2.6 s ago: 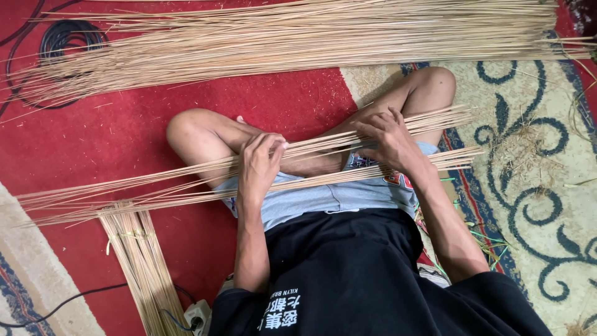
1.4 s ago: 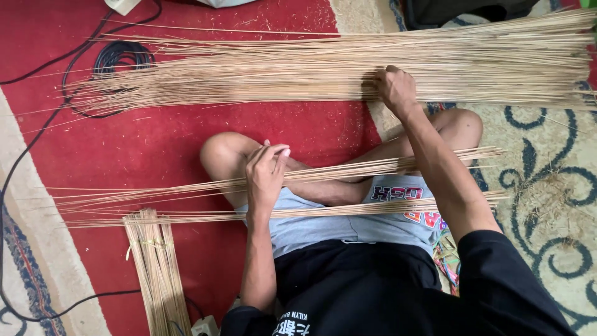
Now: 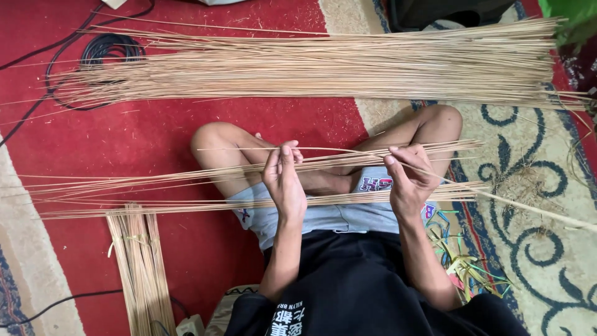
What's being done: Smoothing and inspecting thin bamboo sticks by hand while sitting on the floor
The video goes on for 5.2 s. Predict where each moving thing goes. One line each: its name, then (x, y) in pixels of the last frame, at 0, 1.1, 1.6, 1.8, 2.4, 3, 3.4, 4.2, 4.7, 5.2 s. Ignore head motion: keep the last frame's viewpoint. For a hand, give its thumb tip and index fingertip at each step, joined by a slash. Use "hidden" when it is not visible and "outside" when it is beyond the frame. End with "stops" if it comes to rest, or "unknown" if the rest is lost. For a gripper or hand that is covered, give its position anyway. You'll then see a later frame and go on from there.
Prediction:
single thin bamboo stick: (420, 169) (431, 189) (428, 173) (424, 173) (422, 155) (421, 164) (419, 164) (426, 174) (426, 178) (424, 173)
left hand: (285, 147)/(296, 142) (283, 157)/(295, 154) (290, 166)/(301, 162) (299, 172)/(309, 170) (308, 178)/(318, 173) (297, 176)/(300, 176) (291, 176)/(300, 172) (292, 173)/(300, 184) (292, 175)/(297, 190) (287, 180)/(302, 183)
right hand: (388, 156)/(392, 147) (346, 165)/(345, 159) (344, 170)/(342, 162) (331, 176)/(331, 170) (332, 165)/(332, 177) (324, 170)/(326, 181) (326, 169)/(326, 180) (314, 177)/(319, 188) (311, 181)/(315, 190) (318, 176)/(321, 187)

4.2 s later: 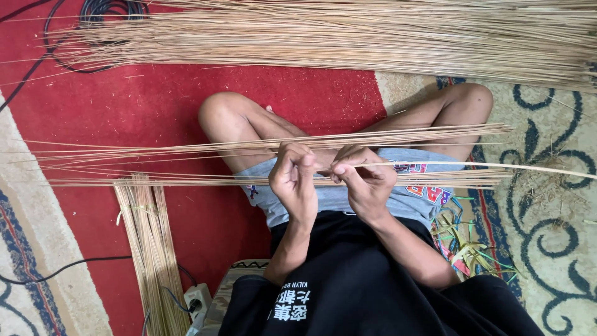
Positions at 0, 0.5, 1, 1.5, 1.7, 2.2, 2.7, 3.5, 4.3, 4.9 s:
single thin bamboo stick: (459, 163) (459, 168) (458, 163) (461, 166) (462, 163) (460, 167) (461, 160) (451, 156) (443, 167) (437, 170)
left hand: (309, 154)/(315, 166) (308, 156)/(313, 172) (304, 162)/(319, 165) (317, 157)/(315, 170) (324, 164)/(318, 167) (322, 156)/(322, 157) (333, 158)/(336, 161) (334, 153)/(339, 159) (340, 146)/(346, 153) (340, 157)/(347, 161)
right hand: (332, 160)/(336, 172) (328, 163)/(332, 173) (336, 158)/(339, 170) (335, 159)/(336, 171) (332, 161)/(334, 172) (338, 161)/(332, 162) (355, 155)/(346, 160) (364, 152)/(357, 158) (354, 167)/(360, 150) (364, 165)/(361, 162)

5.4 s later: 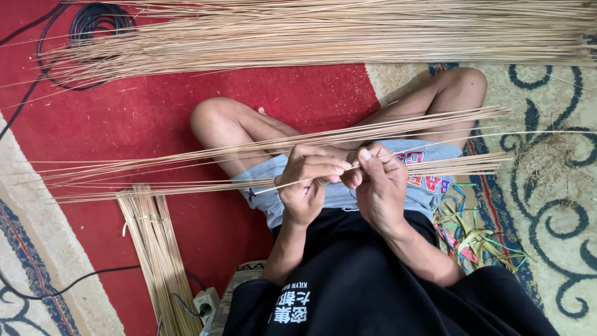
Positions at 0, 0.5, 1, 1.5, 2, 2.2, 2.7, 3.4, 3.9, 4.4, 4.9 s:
single thin bamboo stick: (422, 146) (419, 154) (419, 153) (415, 147) (414, 152) (415, 156) (414, 155) (405, 155) (392, 156) (386, 156) (386, 157)
left hand: (339, 177)/(344, 173) (312, 153)/(323, 156) (328, 157)/(330, 158) (323, 160)/(330, 165) (317, 159)/(325, 160) (327, 154)/(333, 157) (331, 155)/(342, 160) (323, 152)/(334, 157) (322, 149)/(333, 152) (334, 153)/(348, 158) (334, 154)/(346, 156)
right hand: (362, 151)/(356, 167) (356, 153)/(348, 152) (349, 161)/(347, 155) (346, 159)/(343, 158) (366, 148)/(347, 156) (354, 153)/(346, 157) (360, 155)/(352, 156) (367, 150)/(353, 152) (365, 152)/(357, 153) (365, 156)/(363, 153) (383, 151)/(365, 153)

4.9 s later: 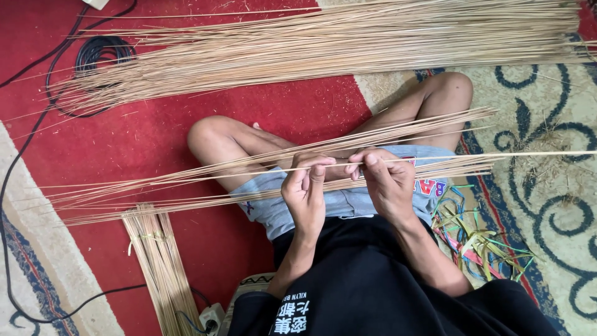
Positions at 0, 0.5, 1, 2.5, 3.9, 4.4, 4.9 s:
single thin bamboo stick: (371, 162) (363, 168) (347, 178) (357, 166) (330, 177) (335, 166) (328, 171)
left hand: (320, 163)/(332, 164) (317, 164)/(333, 168) (342, 187)/(349, 181) (326, 175)/(332, 176) (331, 173)/(341, 174) (329, 162)/(334, 167) (328, 168)/(336, 170)
right hand: (369, 157)/(353, 160) (353, 167)/(348, 169) (357, 158)/(361, 176) (365, 152)/(358, 166) (380, 154)/(368, 171) (370, 162)/(363, 161) (362, 165)/(360, 162)

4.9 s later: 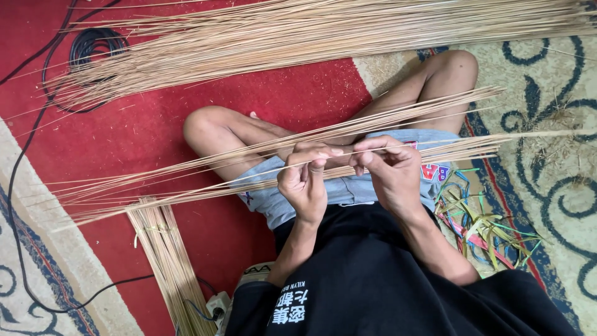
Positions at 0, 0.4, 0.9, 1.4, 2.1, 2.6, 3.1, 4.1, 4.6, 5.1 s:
single thin bamboo stick: (322, 159) (314, 163) (331, 148) (300, 177) (309, 150) (329, 151) (322, 152) (321, 154) (318, 154) (285, 168)
left hand: (320, 155)/(330, 157) (326, 157)/(333, 159) (314, 146)/(322, 148) (345, 162)/(348, 165) (315, 150)/(325, 150) (322, 147)/(331, 149) (311, 145)/(322, 150) (336, 146)/(341, 151) (322, 154)/(331, 156) (337, 162)/(343, 164)
right hand: (358, 152)/(357, 149) (364, 143)/(358, 155) (374, 135)/(363, 140) (378, 136)/(365, 152) (381, 132)/(375, 138) (371, 146)/(362, 143) (370, 153)/(366, 147) (362, 145)/(355, 143) (362, 145)/(355, 147) (382, 131)/(366, 152)

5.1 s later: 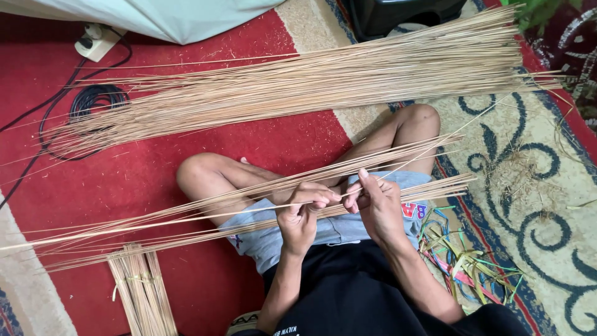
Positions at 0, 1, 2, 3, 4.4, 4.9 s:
single thin bamboo stick: (275, 207) (296, 198) (305, 192) (307, 192) (295, 193) (296, 198)
left hand: (321, 200)/(328, 202) (311, 191)/(319, 194) (302, 187)/(313, 192) (307, 184)/(314, 190) (297, 187)/(304, 190) (308, 188)/(314, 194)
right hand: (361, 172)/(348, 191) (353, 185)/(350, 184) (351, 184)/(345, 186) (346, 182)/(337, 183) (343, 195)/(342, 189) (336, 196)/(330, 194)

